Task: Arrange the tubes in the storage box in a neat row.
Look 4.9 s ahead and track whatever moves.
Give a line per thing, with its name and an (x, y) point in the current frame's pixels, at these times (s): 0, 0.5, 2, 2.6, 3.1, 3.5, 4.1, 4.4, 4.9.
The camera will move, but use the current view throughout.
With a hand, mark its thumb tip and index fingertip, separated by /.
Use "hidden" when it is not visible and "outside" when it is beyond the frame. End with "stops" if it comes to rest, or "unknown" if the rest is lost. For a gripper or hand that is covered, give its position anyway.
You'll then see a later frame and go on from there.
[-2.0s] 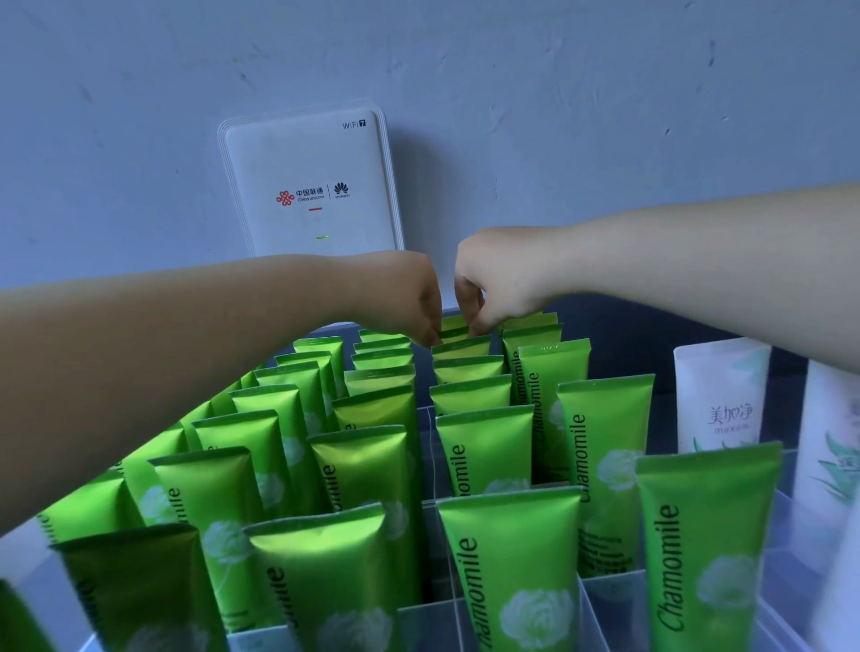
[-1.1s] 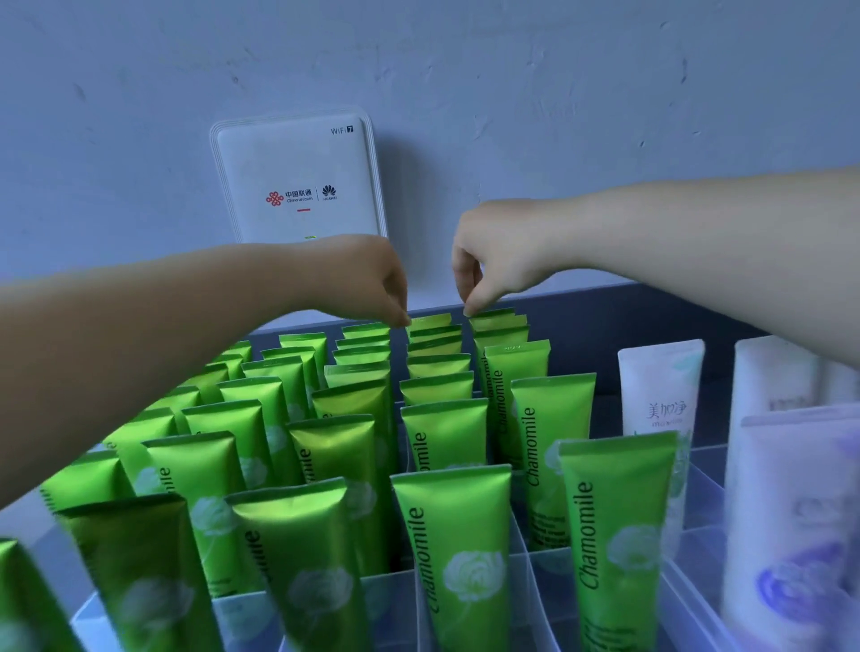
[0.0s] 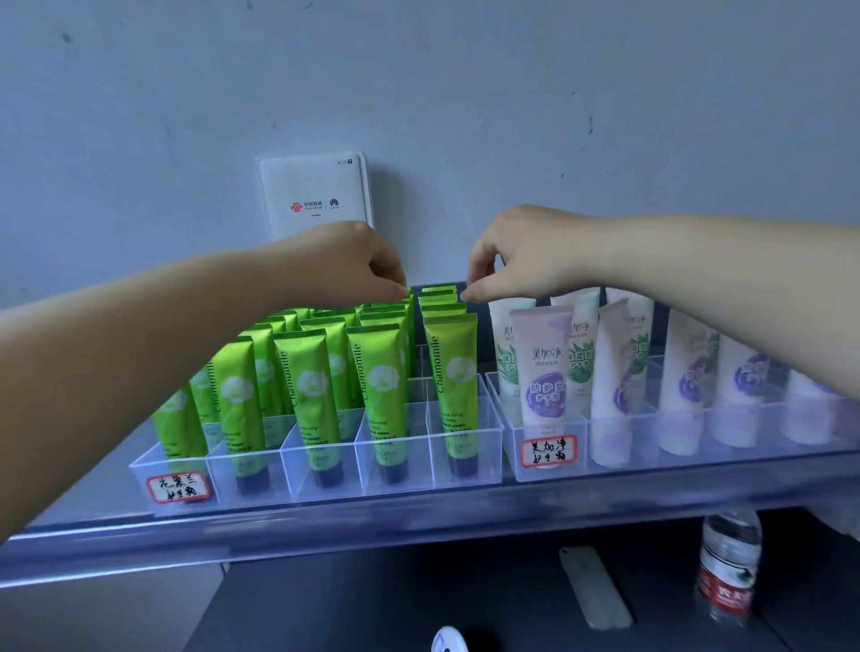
left hand: (406, 282)/(404, 287) (437, 329)/(432, 320) (436, 330)/(430, 318) (451, 317)/(453, 288) (518, 308)/(510, 293) (533, 292)/(529, 283) (607, 315)/(594, 311) (597, 315)/(590, 311) (598, 321)/(591, 316)
right hand: (457, 289)/(470, 291) (459, 325)/(461, 313) (461, 320)/(464, 317) (500, 289)/(499, 289) (552, 297)/(547, 294) (602, 292)/(588, 297) (611, 313)/(607, 307) (611, 316)/(621, 312) (612, 315)/(628, 311)

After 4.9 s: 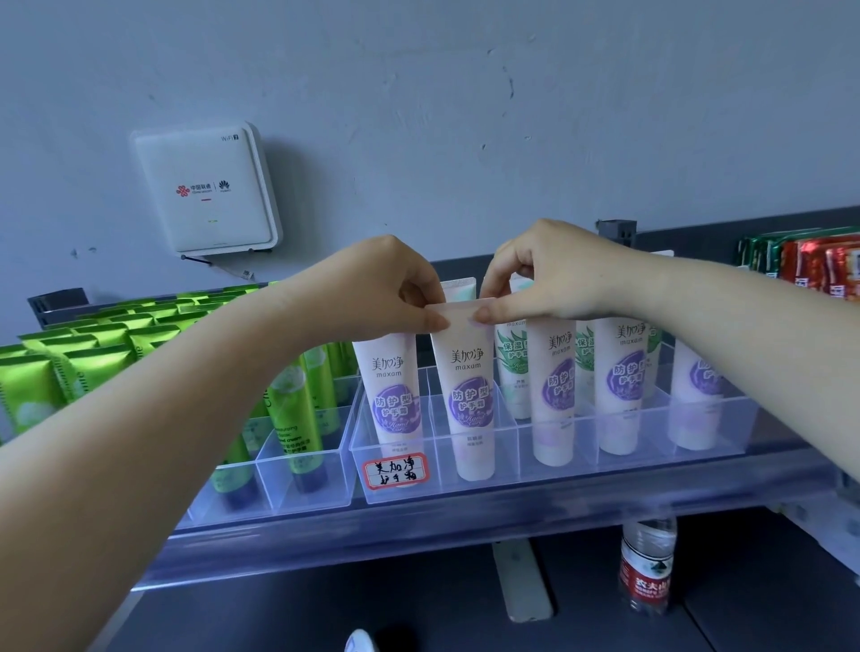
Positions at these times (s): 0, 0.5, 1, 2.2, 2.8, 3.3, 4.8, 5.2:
pale pink tube with purple label: (552, 387) (552, 387) (552, 387) (542, 378) (536, 377) (534, 376) stops
white tube with green leaf label: (654, 344) (654, 344) (654, 344) (654, 344) (654, 344) (654, 344) (654, 344) (650, 318)
left hand: (449, 323)/(446, 317) (445, 324)/(442, 314) (447, 296)/(440, 300) (536, 317)/(521, 311) (532, 316)/(515, 312) (531, 319)/(518, 314) (633, 246)/(611, 243) (628, 263)/(622, 269)
right hand: (462, 317)/(478, 312) (463, 332)/(465, 313) (467, 314)/(471, 300) (535, 306)/(547, 294) (535, 306)/(549, 297) (536, 304)/(544, 296) (658, 260)/(648, 244) (645, 267)/(643, 268)

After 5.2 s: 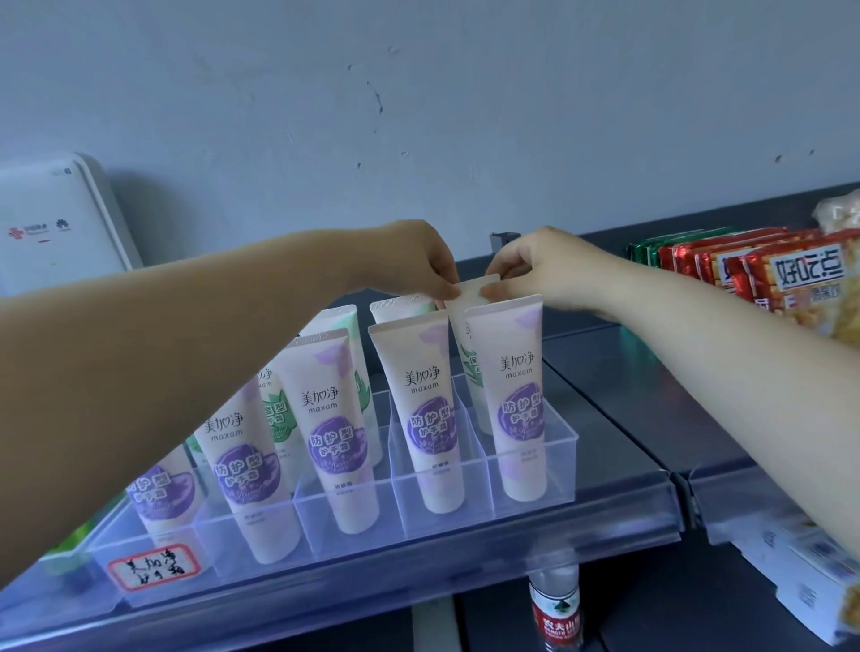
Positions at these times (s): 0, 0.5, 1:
left hand: (459, 289)/(455, 297) (460, 288)/(461, 291) (425, 311)/(432, 304)

